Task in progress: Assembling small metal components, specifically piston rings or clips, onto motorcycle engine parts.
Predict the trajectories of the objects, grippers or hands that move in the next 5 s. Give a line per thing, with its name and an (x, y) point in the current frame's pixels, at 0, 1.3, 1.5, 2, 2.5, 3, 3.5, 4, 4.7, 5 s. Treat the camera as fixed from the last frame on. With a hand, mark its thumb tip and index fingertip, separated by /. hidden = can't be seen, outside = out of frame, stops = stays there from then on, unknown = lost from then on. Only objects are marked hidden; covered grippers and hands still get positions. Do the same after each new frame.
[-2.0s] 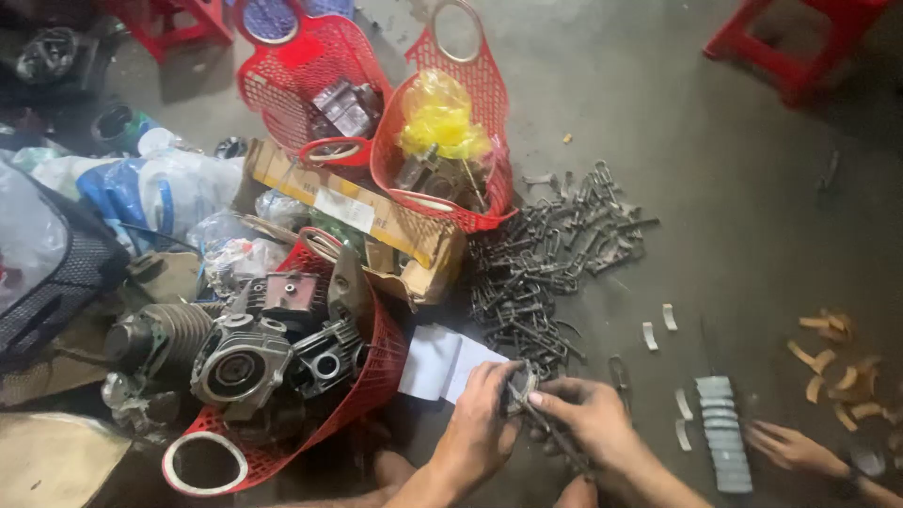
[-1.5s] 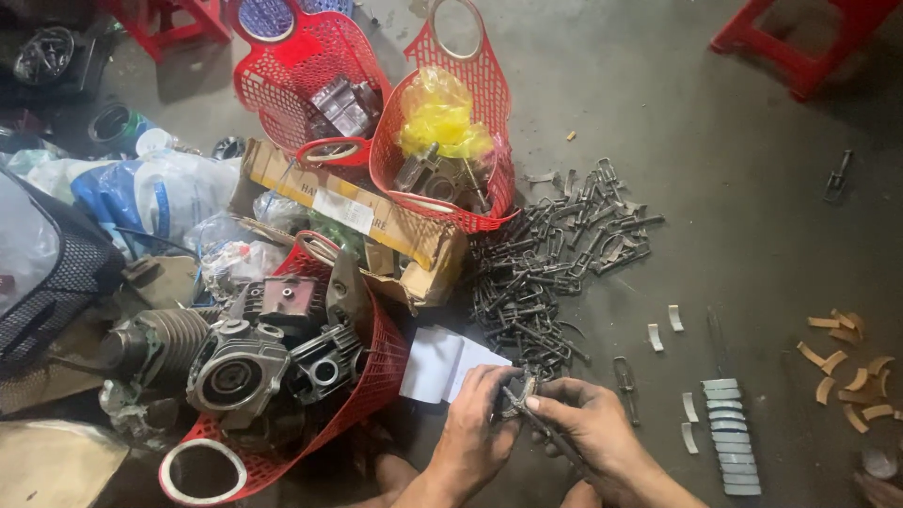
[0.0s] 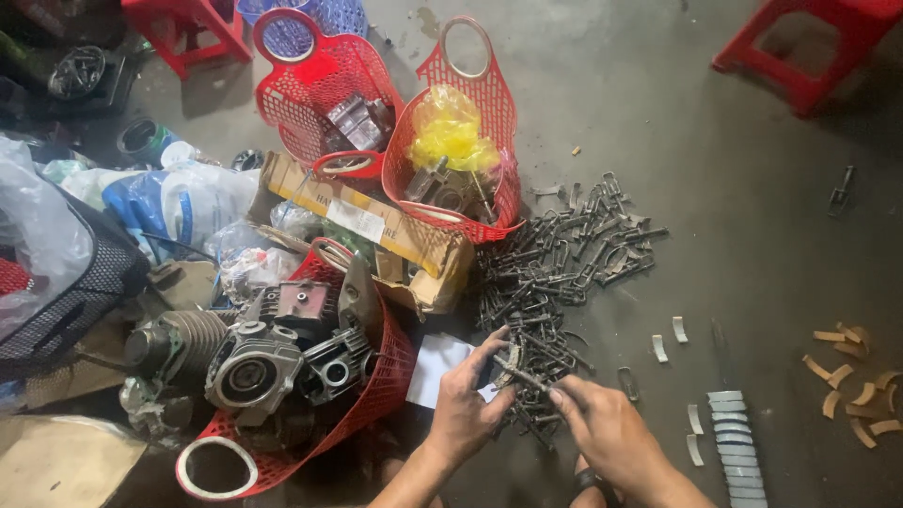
metal screw clamp with curved shoe: (519, 373) (521, 372) (522, 377) (540, 397) (538, 402) (528, 381) (523, 387) (519, 374) (524, 381) (522, 385)
left hand: (515, 390)/(506, 343) (513, 389)/(506, 338) (511, 394)/(506, 345) (523, 413)/(527, 364) (521, 419)/(532, 370) (510, 392)/(514, 351) (506, 398)/(514, 354) (502, 386)/(504, 343) (506, 395)/(511, 351) (505, 397)/(512, 353)
right hand: (556, 395)/(561, 397) (561, 386)/(554, 412) (566, 386)/(566, 421) (547, 375)/(547, 381) (546, 374)/(539, 381) (547, 416)/(561, 391) (530, 417)/(523, 417) (541, 412)/(547, 394) (528, 417)/(538, 407) (532, 426)/(542, 409)

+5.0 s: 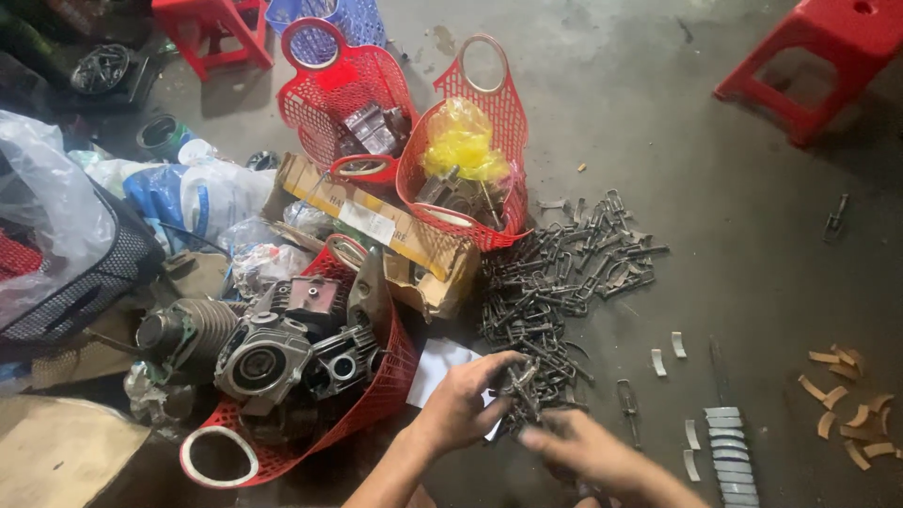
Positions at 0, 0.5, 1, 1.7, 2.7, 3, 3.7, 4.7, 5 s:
metal screw clamp with curved shoe: (526, 392) (545, 410) (543, 411) (537, 402) (535, 407) (537, 410) (535, 404) (603, 378) (603, 390)
dark U-shaped screw clamp: (628, 408) (628, 408) (628, 408) (628, 408) (628, 408) (628, 408) hidden (676, 431) (678, 409)
left hand: (511, 400)/(520, 358) (528, 420)/(540, 371) (526, 420)/(542, 374) (524, 415)/(537, 373) (526, 419)/(531, 372) (526, 421)/(540, 385) (526, 408)/(538, 368) (596, 379)/(600, 345) (597, 396)/(602, 381)
right hand: (534, 436)/(543, 420) (553, 383)/(548, 382) (553, 384)/(546, 383) (548, 378)/(541, 380) (540, 379)/(536, 381) (540, 382)/(536, 381) (541, 361)/(545, 364) (675, 438)/(677, 423) (638, 424)/(658, 397)

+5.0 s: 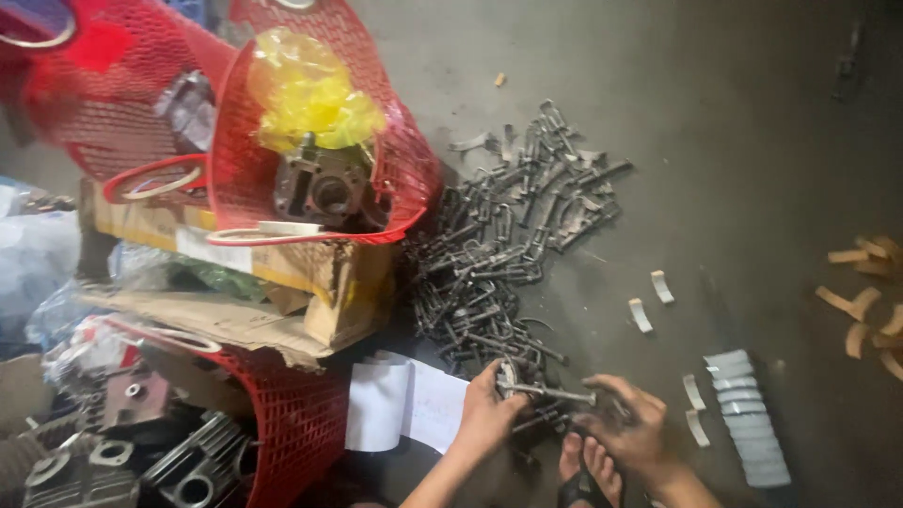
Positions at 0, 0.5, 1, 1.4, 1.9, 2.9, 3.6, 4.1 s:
metal screw clamp with curved shoe: (529, 388) (518, 391) (518, 390) (519, 390) (531, 387) (544, 375) (545, 353) (609, 403)
dark U-shaped screw clamp: (615, 409) (575, 387) (569, 387) (576, 388) (606, 385) (605, 405) (605, 404) hidden
left hand: (524, 398)/(526, 375) (523, 402)/(530, 388) (520, 401)/(522, 387) (526, 397)/(522, 375) (529, 388)/(523, 348) (525, 373)/(536, 324) (545, 367)/(535, 309) (557, 381)/(541, 317)
right hand: (577, 417)/(593, 379) (541, 389)/(568, 371) (552, 375)/(568, 370) (564, 371)/(573, 369) (598, 366)/(588, 378) (598, 386)/(579, 402) (591, 392)/(580, 406) (646, 457)/(636, 447)

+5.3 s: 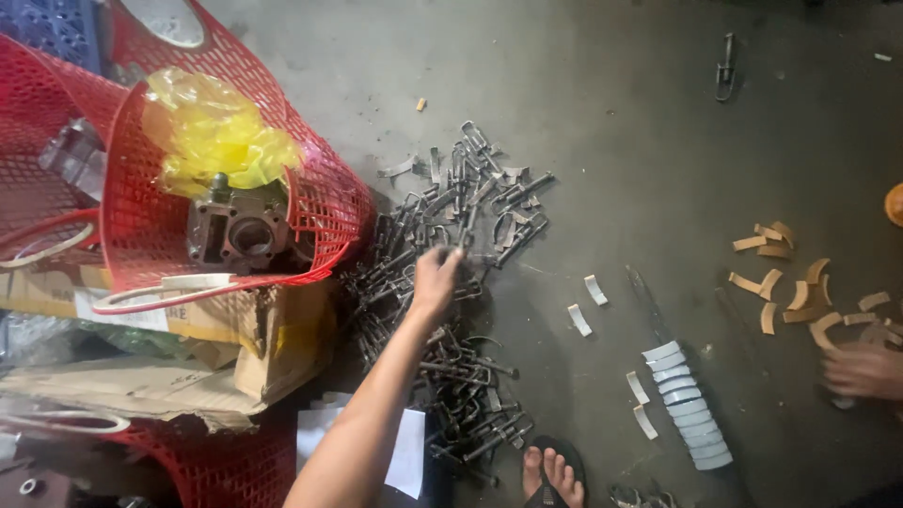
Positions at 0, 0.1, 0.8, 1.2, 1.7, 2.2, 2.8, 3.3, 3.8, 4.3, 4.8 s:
dark U-shaped screw clamp: hidden hidden hidden (606, 381) (604, 409) stops
steel U-shaped screw clamp: (466, 240) (475, 252) (544, 371) (516, 338) (526, 342) (519, 332) (509, 336) (518, 337) stops
curved gray clutch shoe: (660, 350) (660, 350) (660, 350) (660, 350) (660, 350) (679, 351) (555, 349) (547, 344) (550, 339) (548, 339) (540, 335)
pale curved lining strip: (578, 320) (578, 320) (578, 320) (578, 320) (578, 320) (578, 320) (578, 320) (578, 320) (578, 320) (553, 337) (544, 343)
left hand: (459, 253)/(463, 261) (459, 276)/(470, 277) (556, 398)/(551, 349) (532, 340)/(530, 333) (530, 345)/(536, 330) (521, 327)/(520, 321) (519, 338)/(518, 329) (533, 337)/(528, 328) stops
right hand: (535, 455)/(537, 442) (534, 458)/(535, 448) (553, 355)/(561, 350) (585, 379)/(597, 364) (691, 329)/(723, 337) (677, 335)/(705, 338) (579, 351)/(579, 356) (566, 343)/(563, 351) (592, 338)/(603, 337) (574, 349)/(571, 351) (561, 353)/(548, 361)

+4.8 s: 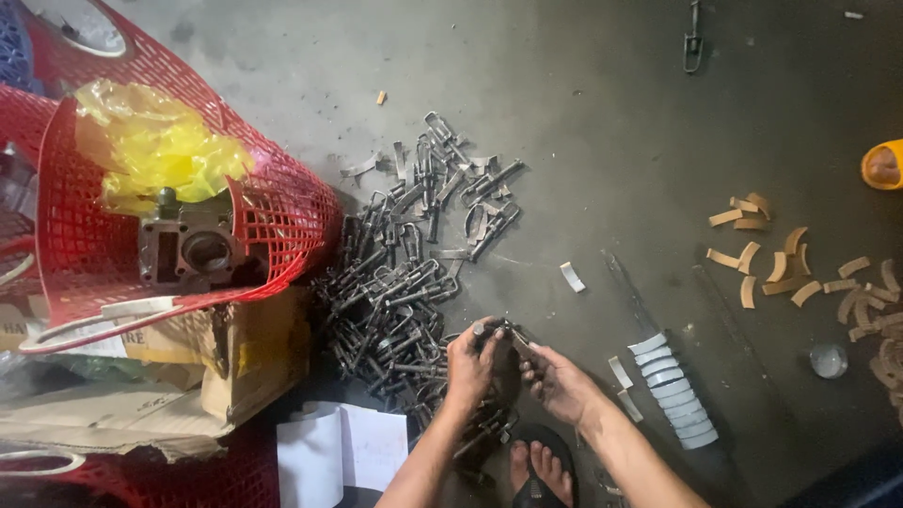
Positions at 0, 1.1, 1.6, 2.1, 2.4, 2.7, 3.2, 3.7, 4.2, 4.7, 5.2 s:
steel U-shaped screw clamp: (488, 334) (494, 329) (498, 333) (490, 328) (487, 323) (488, 323) (500, 327) (505, 328) (505, 335) (521, 343) (528, 367)
curved gray clutch shoe: (511, 332) hidden hidden hidden hidden hidden hidden hidden hidden (492, 328) (514, 352)
curved dark metal backing plate: (451, 254) (451, 254) (451, 254) (466, 260) (518, 291) (530, 347) (518, 339) hidden hidden hidden hidden
left hand: (498, 332)/(493, 322) (500, 328)/(506, 315) (499, 343)/(504, 322) (490, 337)/(498, 318) (493, 330)/(497, 316) (495, 329)/(498, 316) (495, 333)/(499, 315) (505, 332)/(498, 319) (489, 344)/(504, 297) (511, 340)/(464, 293) (521, 366)/(510, 338)
right hand: (535, 348)/(523, 356) (523, 336)/(512, 344) (495, 271)/(497, 260) (483, 259)/(484, 255) (536, 314)/(542, 313) (540, 360)/(546, 358) (524, 357)/(537, 335) (521, 352)/(525, 332) (507, 338)/(516, 314) (523, 350)/(531, 335) (553, 375)/(558, 376)

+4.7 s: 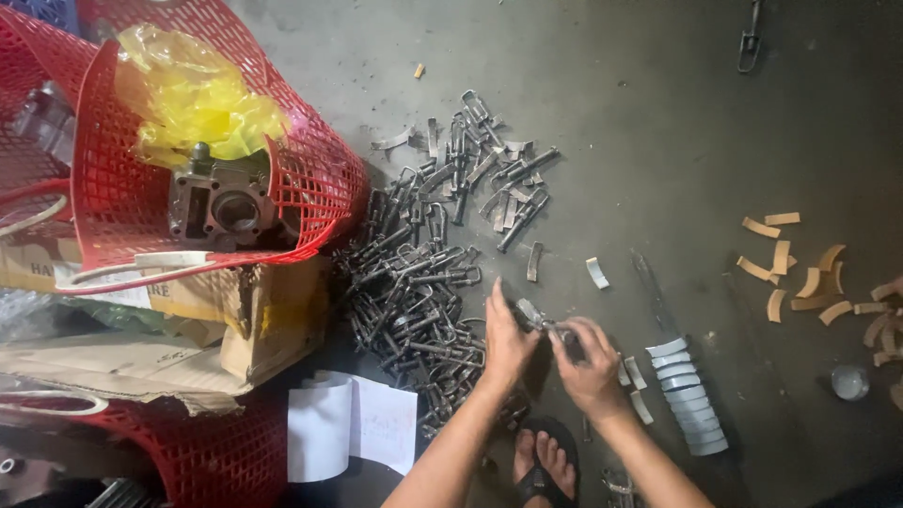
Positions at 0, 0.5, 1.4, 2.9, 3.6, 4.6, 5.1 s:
steel U-shaped screw clamp: (550, 332) (554, 356) (544, 392) (530, 380) (535, 378) (536, 379) (543, 395)
curved gray clutch shoe: (529, 313) (546, 339) (540, 381) (514, 363) (516, 362) (524, 364) (543, 373)
pale curved lining strip: hidden hidden hidden (525, 358) (527, 356) (535, 361) (551, 372)
left hand: (538, 327)/(495, 276) (548, 355)/(540, 325) (535, 408)/(531, 362) (515, 384)/(512, 344) (514, 386)/(510, 339) (518, 392)/(517, 345) (526, 402)/(530, 356)
right hand: (553, 339)/(563, 324) (578, 366)/(582, 367) (549, 388)/(550, 387) (567, 410)/(580, 390) (567, 408)/(572, 397) (575, 395)/(574, 419) (538, 425)/(541, 408)

